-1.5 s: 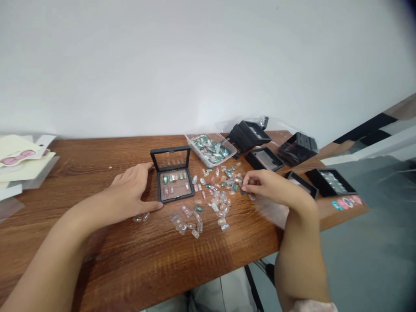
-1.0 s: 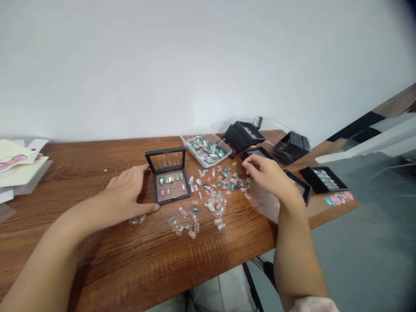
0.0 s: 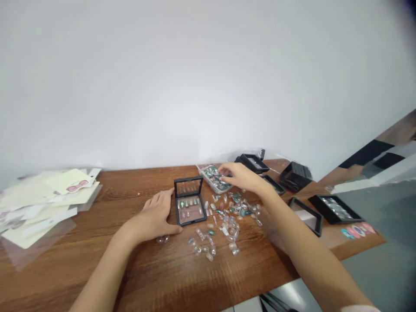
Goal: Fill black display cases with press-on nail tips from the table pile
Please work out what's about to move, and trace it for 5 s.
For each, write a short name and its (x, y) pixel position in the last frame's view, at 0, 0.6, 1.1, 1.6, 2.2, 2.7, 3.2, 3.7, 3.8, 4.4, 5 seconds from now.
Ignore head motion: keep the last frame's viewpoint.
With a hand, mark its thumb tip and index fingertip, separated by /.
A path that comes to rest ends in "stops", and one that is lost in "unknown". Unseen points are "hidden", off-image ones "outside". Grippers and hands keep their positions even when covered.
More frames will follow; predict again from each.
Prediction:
clear press-on nail tip: hidden hidden hidden hidden hidden hidden hidden hidden hidden (218, 201) (204, 216)
left hand: (181, 228)/(176, 190) (180, 227)/(176, 191) (180, 225)/(177, 191) (180, 224)/(175, 192) (180, 224)/(175, 192) (180, 224)/(175, 192) (180, 225)/(174, 192) (180, 224)/(175, 192) (181, 224)/(175, 193) (177, 204)/(169, 187) (205, 227)/(211, 212)
right hand: (222, 179)/(219, 174) (215, 177)/(214, 177) (233, 186)/(231, 188) (231, 207)/(231, 209) (231, 209)/(230, 208) (233, 202)/(235, 202) (229, 201)/(233, 204) (228, 203)/(229, 204) (229, 202)/(229, 204) (226, 206)/(219, 203) (219, 225)/(207, 217)

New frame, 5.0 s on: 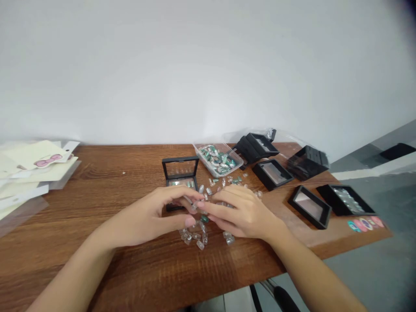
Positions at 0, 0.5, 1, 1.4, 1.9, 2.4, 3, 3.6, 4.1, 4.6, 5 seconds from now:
clear press-on nail tip: (196, 205) (195, 207) (193, 207) (191, 205) (180, 227) (171, 210) (153, 188) (154, 189) hidden hidden hidden
left hand: (196, 219)/(205, 200) (197, 215)/(204, 204) (196, 215)/(204, 205) (195, 212)/(202, 204) (182, 232)/(179, 232) (174, 215)/(176, 211) (155, 192)/(150, 190) (162, 196)/(159, 184) (175, 210)/(159, 153) (174, 208)/(162, 155) (173, 208)/(162, 155)
right hand: (214, 214)/(199, 205) (214, 215)/(197, 208) (214, 214)/(197, 207) (216, 212)/(205, 202) (232, 196)/(229, 196) (227, 200)/(228, 202) (229, 192)/(219, 187) (226, 190)/(222, 193) (226, 188)/(225, 192) (225, 189)/(220, 189) (225, 190)/(219, 188)

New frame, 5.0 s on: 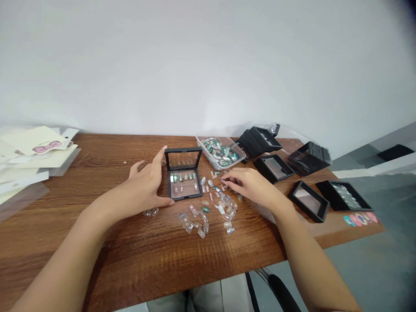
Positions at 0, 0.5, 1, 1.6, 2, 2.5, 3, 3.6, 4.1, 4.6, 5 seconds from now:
black display case with nail tips: (184, 174) (184, 174) (188, 177) (196, 181) (196, 181) (194, 181) (192, 179) (188, 178) stops
pink press-on nail tip: hidden (227, 181) (221, 187) (200, 198) (198, 197) (185, 191) stops
left hand: (175, 198)/(165, 145) (174, 198)/(165, 146) (179, 200)/(171, 148) (186, 206)/(181, 154) (186, 207)/(182, 155) (184, 206)/(181, 153) (183, 203)/(176, 152) (180, 202)/(175, 151) stops
right hand: (227, 182)/(221, 181) (231, 183)/(226, 182) (223, 190)/(224, 186) (202, 203)/(204, 196) (201, 201)/(202, 193) (219, 181)/(218, 180) (234, 164)/(233, 165) (220, 150)/(219, 150) (218, 149)/(219, 148) (220, 147)/(219, 147) (223, 149)/(222, 148)

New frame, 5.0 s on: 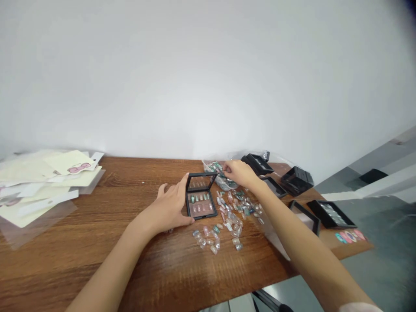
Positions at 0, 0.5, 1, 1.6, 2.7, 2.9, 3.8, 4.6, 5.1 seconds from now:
black display case with nail tips: (201, 196) (202, 196) (201, 196) (197, 192) stops
small pink press-on nail tip: hidden hidden hidden hidden hidden hidden (220, 206) (211, 217) (210, 218)
left hand: (194, 218)/(190, 173) (194, 218)/(191, 173) (193, 218)/(191, 173) (191, 213)/(186, 170) (189, 212)/(184, 170) stops
right hand: (227, 172)/(225, 171) (222, 172)/(220, 171) (222, 170)/(222, 169) (229, 193)/(227, 191) (221, 206)/(219, 207) (222, 207)/(221, 209) (222, 206)/(222, 206) (215, 221)/(210, 215) (213, 218)/(212, 217)

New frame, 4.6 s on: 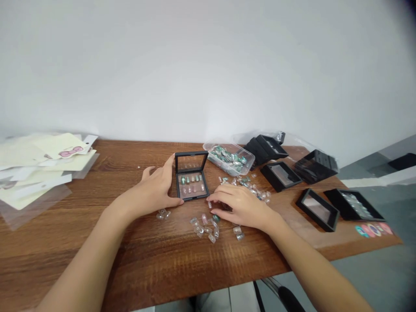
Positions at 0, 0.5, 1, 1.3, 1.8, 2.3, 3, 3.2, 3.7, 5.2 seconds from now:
black display case with nail tips: (192, 176) (192, 177) (196, 180) (201, 184) (200, 185) (201, 184) (201, 185) (201, 184) (201, 184) (195, 180)
left hand: (185, 199)/(181, 156) (184, 199)/(181, 156) (188, 204)/(183, 157) (193, 209)/(190, 160) (192, 209)/(191, 160) (193, 209)/(191, 159) (190, 207)/(194, 164) (190, 207)/(194, 165) (191, 207)/(194, 164) (184, 191)/(186, 158)
right hand: (214, 209)/(209, 202) (212, 206)/(211, 205) (213, 208)/(212, 206) (213, 202)/(211, 199) (211, 200)/(210, 198) (213, 200)/(212, 197) (225, 189)/(226, 163) (221, 195)/(216, 187) (215, 200)/(214, 196) (216, 197)/(207, 172)

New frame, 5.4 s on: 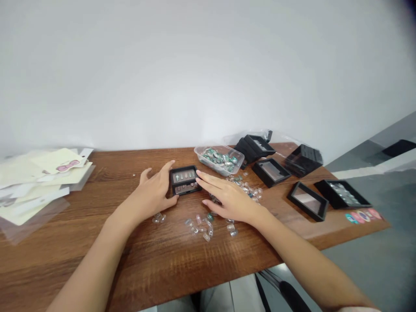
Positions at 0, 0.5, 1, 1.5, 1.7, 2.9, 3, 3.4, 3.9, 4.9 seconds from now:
black display case with nail tips: (185, 180) (184, 179) (184, 178) (200, 188) (202, 192) (351, 191) (353, 192) (357, 193) (365, 196) (365, 196)
empty black display case: (307, 201) (307, 201) (307, 201) (307, 201) (307, 201) (307, 201) (307, 201) (307, 201) (302, 197) (201, 176)
left hand: (177, 193)/(175, 162) (181, 190)/(175, 161) (181, 190)/(173, 160) (189, 200)/(182, 165) (193, 203)/(186, 167) (166, 171)/(161, 161) (162, 168)/(157, 160) (147, 164)/(145, 160) (159, 169)/(158, 166) (201, 194)/(186, 163)
right hand: (207, 200)/(195, 179) (204, 205)/(194, 189) (204, 205)/(194, 188) (211, 211)/(217, 161) (209, 218)/(210, 168) (338, 195)/(373, 187) (338, 195)/(374, 187) (344, 190)/(386, 180) (300, 211)/(299, 182) (200, 199)/(209, 143)

